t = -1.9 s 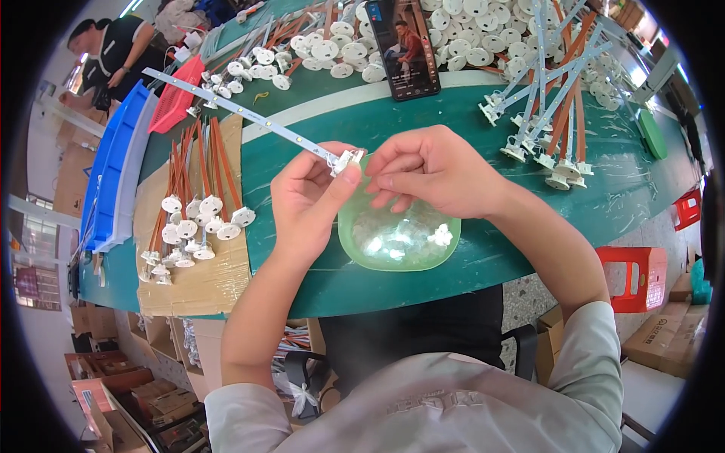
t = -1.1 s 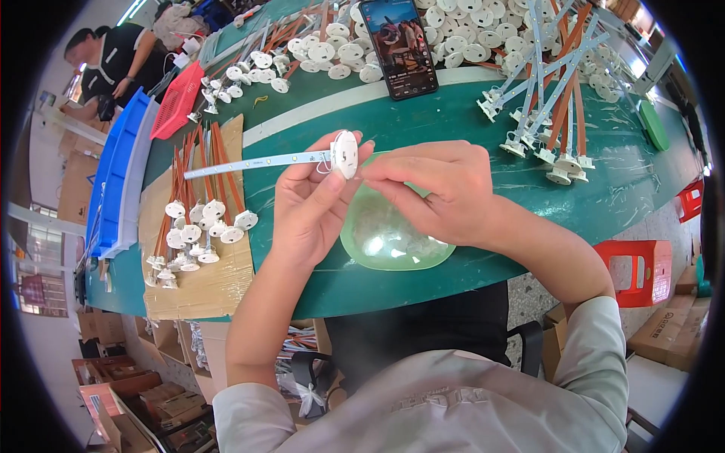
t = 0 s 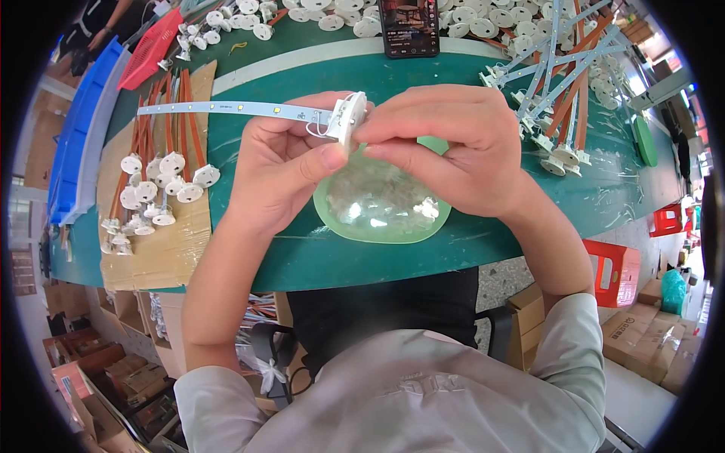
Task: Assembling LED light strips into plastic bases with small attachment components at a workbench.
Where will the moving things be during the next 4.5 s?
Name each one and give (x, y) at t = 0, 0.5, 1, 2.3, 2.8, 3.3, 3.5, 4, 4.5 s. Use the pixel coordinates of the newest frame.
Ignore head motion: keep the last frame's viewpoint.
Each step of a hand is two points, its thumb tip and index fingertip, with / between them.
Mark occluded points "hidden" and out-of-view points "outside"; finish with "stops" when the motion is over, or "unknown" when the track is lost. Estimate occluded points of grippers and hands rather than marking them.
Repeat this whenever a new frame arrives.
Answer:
LED strip with white round base: (249, 109) (254, 126) (249, 126) hidden hidden hidden hidden hidden hidden
LED strip with white round base: (583, 117) (583, 117) (583, 117) (583, 117) (616, 119) (672, 115) (669, 95) (403, 52) (258, 76)
left hand: (335, 156)/(345, 91) (346, 137)/(344, 85) (344, 147)/(346, 97) (132, 172)/(133, 131) (136, 150)/(118, 151) (286, 159)/(269, 149) (328, 174)/(327, 145) (405, 184)/(398, 126) (350, 197)/(352, 133)
right hand: (379, 148)/(367, 134) (379, 127)/(378, 113) (375, 127)/(375, 121) (586, 99)/(589, 95) (597, 117)/(599, 113) (649, 96)/(651, 94) (632, 73)/(631, 69) (417, 15)/outside (363, 178)/(355, 158)

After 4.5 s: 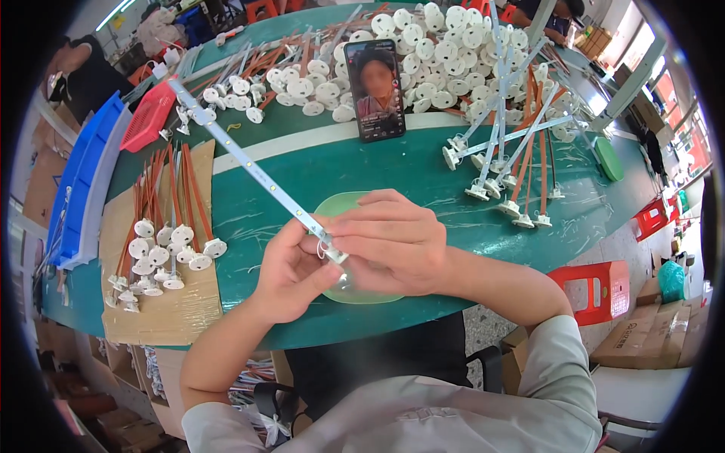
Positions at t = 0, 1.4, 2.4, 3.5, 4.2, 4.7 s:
LED strip with white round base: (261, 177) (230, 193) (229, 188) (247, 244) (240, 247) (241, 249)
left hand: (336, 269)/(335, 217) (331, 252)/(321, 216) (333, 246)/(323, 211) (337, 271)/(322, 205) (342, 275)/(334, 216) (346, 284)/(338, 225)
right hand: (346, 254)/(338, 241) (367, 280)/(357, 269) (355, 232)/(348, 235) (359, 247)/(355, 240) (360, 257)/(349, 251) (358, 259)/(358, 253)

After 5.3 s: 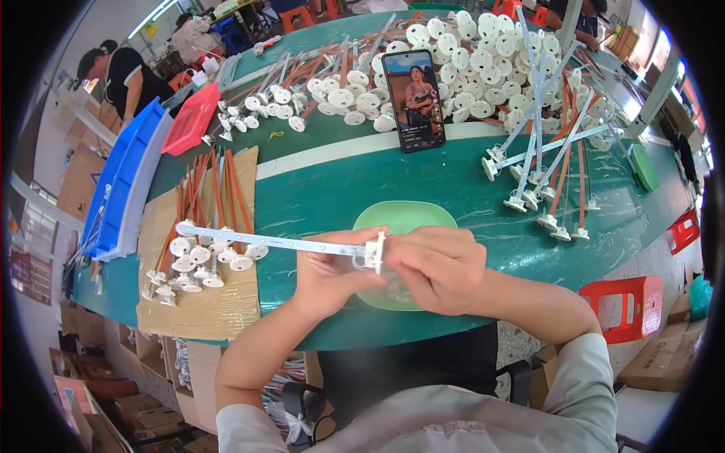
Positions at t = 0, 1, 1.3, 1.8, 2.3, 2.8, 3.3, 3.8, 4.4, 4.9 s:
LED strip with white round base: hidden hidden hidden (562, 157) (525, 109) (358, 116) (312, 155) (305, 161) (300, 166) (242, 191)
left hand: (378, 290)/(371, 232) (316, 188)/(293, 180) (344, 204)/(330, 204) (344, 206)/(335, 211) (348, 207)/(338, 212) (384, 247)/(383, 220) (365, 240)/(375, 216) (366, 264)/(370, 221) (362, 251)/(366, 210) (340, 213)/(338, 180)
right hand: (393, 259)/(392, 256) (417, 228)/(416, 221) (543, 153)/(553, 153) (543, 160)/(559, 155) (512, 147)/(513, 150) (362, 187)/(378, 193) (378, 250)/(381, 227) (389, 253)/(381, 245) (391, 233)/(377, 227) (390, 271)/(380, 254)

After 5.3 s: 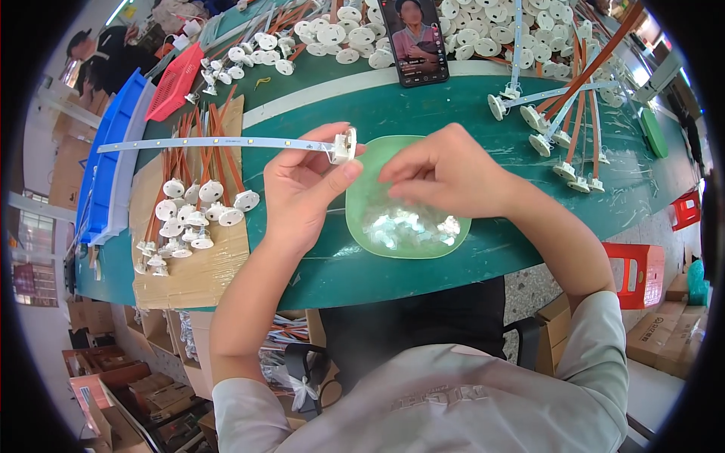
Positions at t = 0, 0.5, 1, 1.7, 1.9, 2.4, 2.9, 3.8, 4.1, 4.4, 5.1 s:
LED strip with white round base: (230, 142) (238, 139) (244, 141) (258, 177) (263, 180) (258, 174) (269, 180) (286, 144) (259, 137) (218, 128) (225, 126)
left hand: (358, 168)/(346, 126) (362, 171)/(351, 128) (364, 180)/(357, 134) (370, 207)/(353, 139) (369, 208)/(350, 138) (366, 214)/(350, 147) (371, 212)/(352, 150) (377, 252)/(382, 133) (378, 210)/(371, 129) (373, 176)/(358, 153) (386, 193)/(369, 172)
right hand: (398, 191)/(393, 189) (397, 163)/(393, 168) (395, 161)/(381, 160) (391, 180)/(383, 167) (390, 187)/(382, 176) (388, 197)/(382, 187) (388, 177)/(388, 174) (414, 193)/(407, 184) (429, 110)/(425, 120) (516, 36)/(507, 40) (380, 191)/(386, 170)

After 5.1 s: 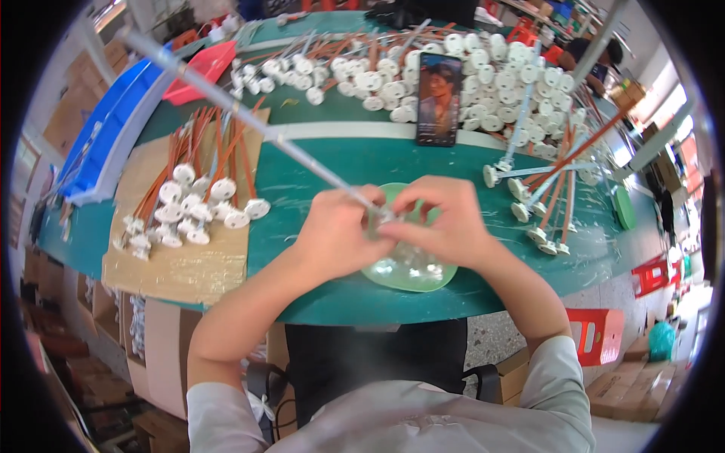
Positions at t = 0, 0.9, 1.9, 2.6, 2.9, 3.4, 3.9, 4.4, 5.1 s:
LED strip with white round base: (266, 133) (243, 88) hidden hidden hidden hidden hidden hidden hidden
LED strip with white round base: (578, 152) (578, 152) (569, 134) (392, 81) (389, 108) (388, 139) (279, 129) (314, 162) (330, 183)
left hand: (390, 232)/(379, 211) (238, 126)/(225, 120) (256, 150)/(245, 143) (397, 157)/(419, 163) (399, 202)/(416, 187) (395, 203)/(419, 207) (382, 179)/(380, 151) (389, 194)/(393, 153) (396, 206)/(401, 168)
right hand: (389, 228)/(397, 212) (433, 170)/(438, 169) (565, 127)/(557, 139) (440, 176)/(454, 154) (417, 212)/(424, 197) (424, 212)/(419, 200) (406, 228)/(402, 215) (415, 220)/(415, 216) (419, 207)/(421, 201)

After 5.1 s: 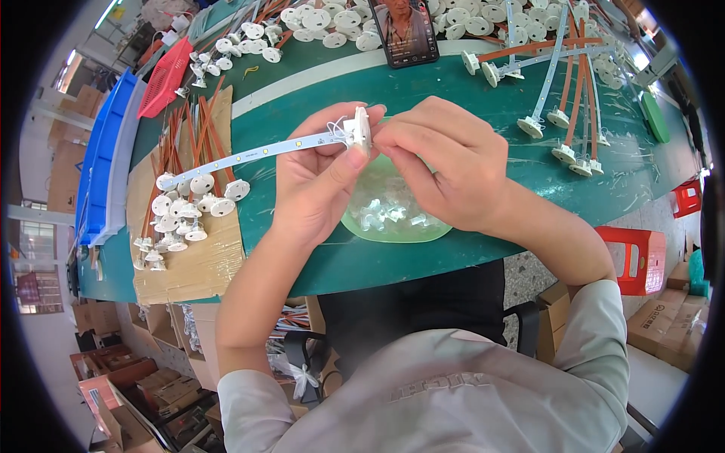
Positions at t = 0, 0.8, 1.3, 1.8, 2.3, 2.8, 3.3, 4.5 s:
LED strip with white round base: (266, 151) (281, 144) (283, 139) (279, 131) (251, 123) (99, 166) hidden hidden
LED strip with white round base: (552, 70) (552, 70) (552, 70) (552, 70) (552, 70) (552, 70) (537, 61) (330, 59)
left hand: (355, 151)/(355, 103) (350, 159)/(361, 106) (353, 153)/(368, 108) (360, 152)/(375, 109) (362, 142)/(372, 105) (115, 206)/(116, 213) (149, 151)/(149, 150) (341, 145)/(394, 141)
right hand: (390, 143)/(384, 137) (392, 151)/(395, 142) (394, 145)/(395, 138) (396, 144)/(392, 139) (387, 140)/(385, 132) (504, 160)/(517, 149) (531, 70)/(547, 79) (392, 154)/(377, 144)

